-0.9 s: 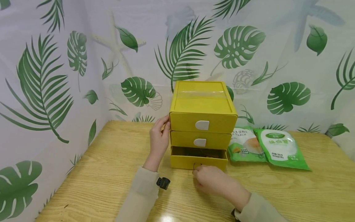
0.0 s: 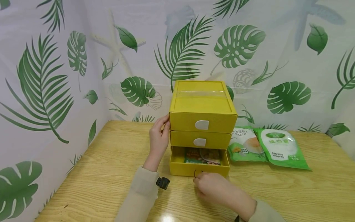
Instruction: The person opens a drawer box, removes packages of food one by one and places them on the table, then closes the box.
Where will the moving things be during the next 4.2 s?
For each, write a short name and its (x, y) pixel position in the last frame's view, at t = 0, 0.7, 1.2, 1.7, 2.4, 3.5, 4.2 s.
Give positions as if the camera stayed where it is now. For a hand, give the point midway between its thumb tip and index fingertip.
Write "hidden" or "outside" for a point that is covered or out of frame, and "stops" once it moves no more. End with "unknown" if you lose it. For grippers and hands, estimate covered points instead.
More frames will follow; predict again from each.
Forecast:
yellow drawer with black loop handle: (199, 166) (200, 169) (200, 172) (200, 175) (200, 176) (201, 180) (202, 183)
right hand: (203, 183) (203, 187) (204, 191) (203, 196) (203, 198) (204, 210) (203, 218)

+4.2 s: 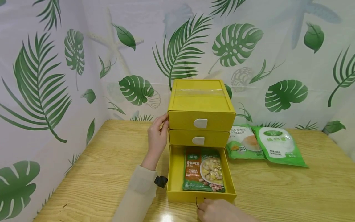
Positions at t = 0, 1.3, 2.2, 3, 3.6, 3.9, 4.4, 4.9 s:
green and brown soup mix packet: (204, 171) (204, 171) (204, 171) (199, 172) (199, 171) stops
right hand: (202, 215) (204, 197) (213, 177) (215, 182) (212, 181) (211, 180) stops

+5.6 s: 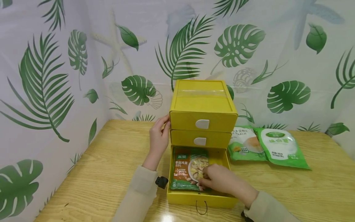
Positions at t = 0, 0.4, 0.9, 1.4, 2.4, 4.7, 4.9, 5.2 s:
green and brown soup mix packet: (190, 169) (191, 169) (190, 167) (190, 168) (197, 167) hidden (267, 185) (265, 187)
right hand: (206, 176) (205, 163) (212, 152) (205, 159) (212, 157) unknown

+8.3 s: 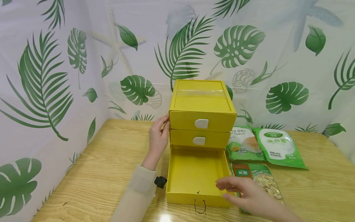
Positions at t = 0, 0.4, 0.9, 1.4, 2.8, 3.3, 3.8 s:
yellow drawer with black loop handle: (200, 181) (200, 181) (200, 181) (200, 182) (199, 165) (197, 158) (195, 154)
right hand: (221, 182) (210, 200) (203, 210) (201, 216) (199, 178) (197, 167) (198, 160)

